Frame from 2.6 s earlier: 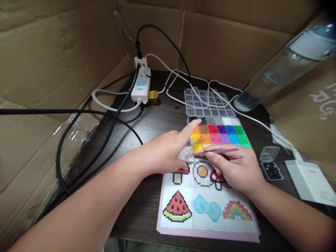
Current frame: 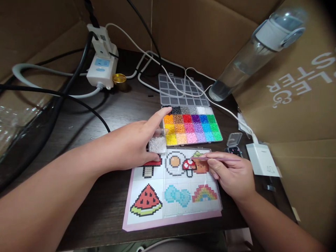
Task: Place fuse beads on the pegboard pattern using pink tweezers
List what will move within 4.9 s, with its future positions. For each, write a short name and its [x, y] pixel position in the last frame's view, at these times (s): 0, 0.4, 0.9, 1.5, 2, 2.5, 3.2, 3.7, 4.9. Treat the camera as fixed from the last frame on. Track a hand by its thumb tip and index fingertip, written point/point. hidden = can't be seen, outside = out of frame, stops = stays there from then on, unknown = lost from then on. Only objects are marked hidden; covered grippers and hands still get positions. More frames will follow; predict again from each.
pink tweezers: [215, 158] [215, 158] [216, 158] [216, 158] [216, 159] [216, 158] [216, 159] [216, 159] [186, 145]
right hand: [208, 159]/[201, 157] [207, 158]/[200, 157] [208, 158]/[202, 158] [207, 158]/[200, 158] [208, 158]/[200, 158] [207, 158]/[201, 157] [207, 158]/[200, 158] [208, 158]/[200, 159] [176, 146]/[170, 145]

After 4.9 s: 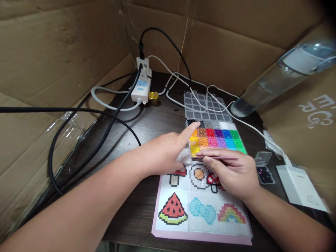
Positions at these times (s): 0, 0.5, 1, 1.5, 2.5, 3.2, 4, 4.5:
pink tweezers: [216, 157] [209, 155] [207, 155] [206, 155] [260, 173] [244, 174] stops
right hand: [204, 156]/[199, 155] [200, 156]/[194, 155] [198, 156]/[192, 154] [198, 156]/[193, 155] [246, 170]/[240, 168] [234, 173]/[227, 173] stops

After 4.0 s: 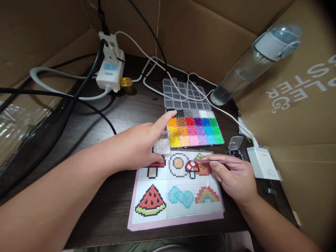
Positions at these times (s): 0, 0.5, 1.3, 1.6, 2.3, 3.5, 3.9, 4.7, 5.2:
pink tweezers: [217, 161] [218, 162] [218, 161] [218, 161] [218, 162] [238, 150] [235, 151] [229, 150] [227, 150]
right hand: [209, 161]/[202, 160] [209, 160]/[203, 161] [209, 160]/[204, 161] [210, 160]/[204, 160] [208, 160]/[202, 161] [236, 150]/[232, 146] [233, 150]/[229, 147] [229, 151]/[224, 147] [224, 151]/[218, 146]

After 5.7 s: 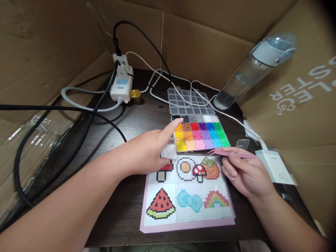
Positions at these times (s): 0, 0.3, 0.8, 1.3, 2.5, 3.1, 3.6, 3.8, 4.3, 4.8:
pink tweezers: [232, 154] [232, 154] [231, 155] [230, 155] [245, 153] [257, 144] [252, 146] [250, 144] [246, 143] [242, 145]
small clear box of white beads: [169, 151] [169, 150] [169, 149] [171, 149] [162, 131] [160, 126] stops
left hand: [167, 160]/[180, 118] [168, 159]/[178, 118] [168, 157]/[178, 138] [170, 154]/[176, 140] [164, 138]/[166, 101] unknown
right hand: [227, 152]/[221, 150] [228, 154]/[221, 151] [226, 155]/[220, 152] [225, 155]/[218, 153] [242, 151]/[234, 149] [260, 142]/[243, 137] [247, 144]/[239, 138] [244, 141]/[238, 135] [240, 140]/[234, 136] [236, 142]/[228, 138]

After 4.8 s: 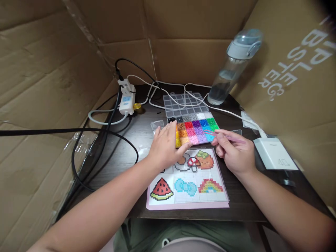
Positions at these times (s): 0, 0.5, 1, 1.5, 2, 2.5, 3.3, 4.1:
pink tweezers: [225, 137] [223, 139] [223, 140] [195, 124] [199, 128] [194, 127] stops
compartment case of colored beads: [193, 130] [191, 131] [189, 134] [186, 134] stops
left hand: [190, 143]/[177, 122] [185, 141]/[177, 121] [178, 144]/[174, 121] [176, 145]/[173, 122] [177, 149]/[170, 118] stops
right hand: [218, 134]/[214, 131] [217, 137]/[214, 134] [219, 138]/[214, 134] [186, 123]/[185, 125] [191, 128]/[188, 126] [188, 127]/[184, 126] [187, 128]/[184, 127] [185, 129]/[183, 128]

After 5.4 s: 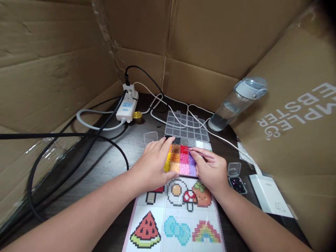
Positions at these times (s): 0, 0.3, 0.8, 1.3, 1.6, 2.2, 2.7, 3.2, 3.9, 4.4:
pink tweezers: [202, 155] [200, 154] [199, 153] [199, 153] [199, 154] [199, 154] [198, 153] [205, 157] [233, 213] [225, 217]
right hand: [192, 151]/[189, 149] [191, 151]/[189, 149] [190, 151]/[187, 148] [190, 151]/[187, 149] [190, 151]/[187, 149] [190, 151]/[187, 150] [190, 151]/[188, 149] [195, 152]/[193, 150] [218, 203]/[211, 197] [212, 210]/[208, 202]

